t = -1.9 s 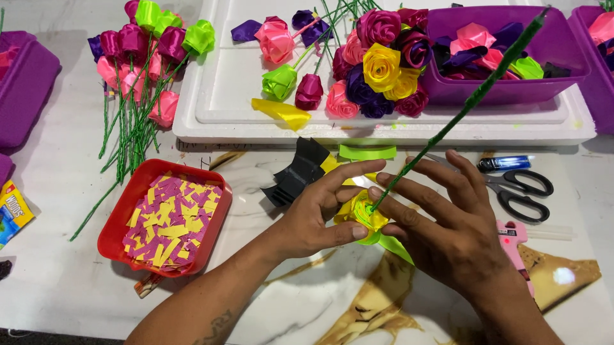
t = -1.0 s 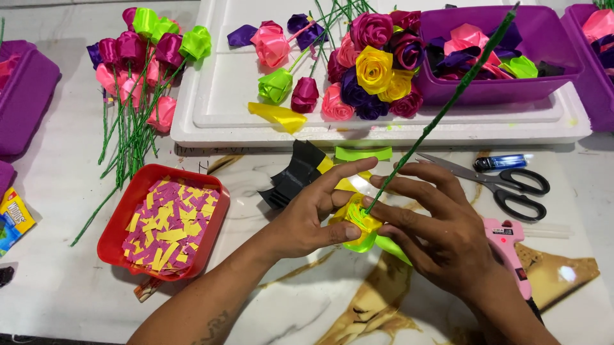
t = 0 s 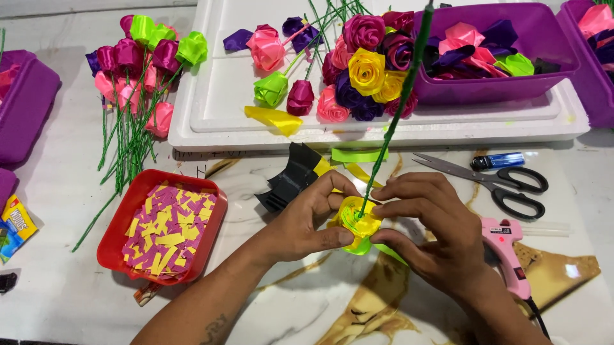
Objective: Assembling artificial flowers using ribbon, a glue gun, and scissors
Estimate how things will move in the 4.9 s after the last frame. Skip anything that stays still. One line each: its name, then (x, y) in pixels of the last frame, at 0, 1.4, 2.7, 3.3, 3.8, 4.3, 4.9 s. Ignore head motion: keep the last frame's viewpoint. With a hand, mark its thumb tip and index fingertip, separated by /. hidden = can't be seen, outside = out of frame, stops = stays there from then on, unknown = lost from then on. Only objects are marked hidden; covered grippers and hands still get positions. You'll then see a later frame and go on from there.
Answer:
yellow ribbon rose with green stem: (358, 220) (355, 209) (351, 203) (351, 204) stops
pink hot glue gun: (504, 241) (504, 241) (530, 217) (441, 209) (434, 215) (434, 220) (441, 220)
left hand: (353, 237)/(353, 203) (366, 233)/(366, 192) (361, 220)/(359, 181) (362, 222)/(362, 182) (364, 223)/(364, 185) (364, 225)/(364, 187) (365, 228)/(365, 187)
right hand: (371, 237)/(377, 212) (371, 219)/(371, 198) (516, 251)/(523, 226) (439, 223)/(442, 212) (429, 229)/(439, 211) (429, 236)/(441, 213) (433, 235)/(447, 211)

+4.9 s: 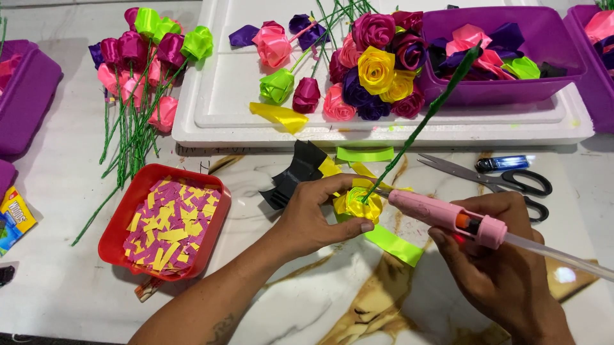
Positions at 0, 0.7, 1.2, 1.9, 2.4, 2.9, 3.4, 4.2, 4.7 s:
yellow ribbon rose with green stem: (360, 205) (361, 206) (361, 207) (360, 207) (361, 206) (361, 205) (360, 206) (346, 197) (351, 206)
pink hot glue gun: (449, 218) (443, 217) (439, 218) (434, 226) (447, 226) (447, 227) (438, 228) (448, 238) (424, 233)
left hand: (371, 225)/(371, 184) (371, 228)/(373, 184) (374, 230)/(377, 187) (372, 227)/(374, 186) (372, 227)/(374, 186) (373, 227)/(375, 185) (373, 228)/(377, 189) (372, 214)/(353, 173) (373, 215)/(361, 182)
right hand: (439, 233)/(454, 210) (430, 231)/(457, 209) (428, 235)/(455, 208) (426, 242)/(448, 213) (436, 246)/(461, 218) (433, 246)/(462, 219) (427, 247)/(459, 215) (436, 258)/(462, 226) (414, 241)/(449, 215)

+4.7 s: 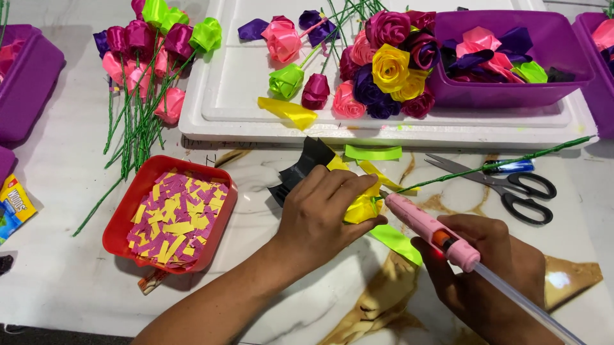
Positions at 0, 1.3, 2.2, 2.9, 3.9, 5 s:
yellow ribbon rose with green stem: (362, 203) (361, 202) (371, 199) (378, 213) stops
pink hot glue gun: (434, 232) (442, 240) (501, 230) (532, 239) stops
left hand: (383, 212)/(373, 179) (385, 214)/(372, 180) (381, 223)/(367, 181) (390, 244)/(382, 197) (390, 245)/(379, 199) (380, 242)/(378, 198)
right hand: (421, 240)/(458, 215) (431, 252)/(469, 226) (509, 208)/(511, 203) (411, 210)/(398, 202) (409, 206)/(401, 198) (404, 217)/(395, 206)

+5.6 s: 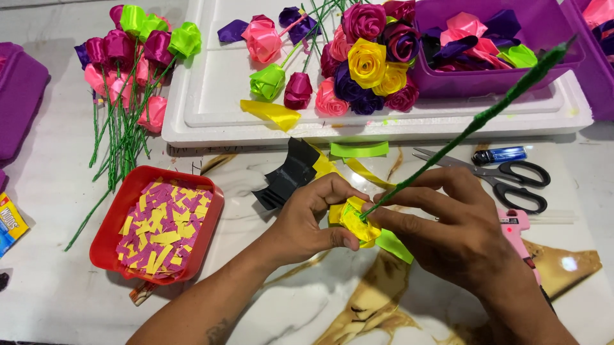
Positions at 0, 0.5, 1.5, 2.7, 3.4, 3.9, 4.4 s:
yellow ribbon rose with green stem: (357, 221) (358, 221) (352, 208) (342, 192) (343, 198) stops
pink hot glue gun: (513, 233) (513, 233) (513, 233) (460, 182) (432, 207) (427, 213) (428, 215)
left hand: (358, 245)/(361, 203) (358, 247)/(363, 202) (350, 234)/(358, 178) (349, 204)/(356, 169) (354, 212)/(359, 175) (355, 213)/(359, 175) (354, 214)/(354, 178)
right hand: (388, 222)/(375, 214) (391, 222)/(374, 212) (435, 200)/(430, 168) (449, 203)/(468, 179) (424, 225)/(436, 198) (417, 230)/(415, 212) (418, 230)/(425, 226)

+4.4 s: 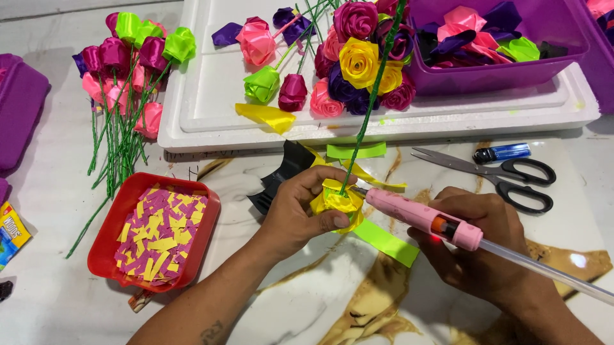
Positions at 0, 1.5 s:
yellow ribbon rose with green stem: (338, 203) (329, 192)
pink hot glue gun: (425, 218) (438, 185)
left hand: (349, 218)/(349, 181) (350, 213)/(334, 172)
right hand: (416, 233)/(423, 229) (445, 200)/(457, 171)

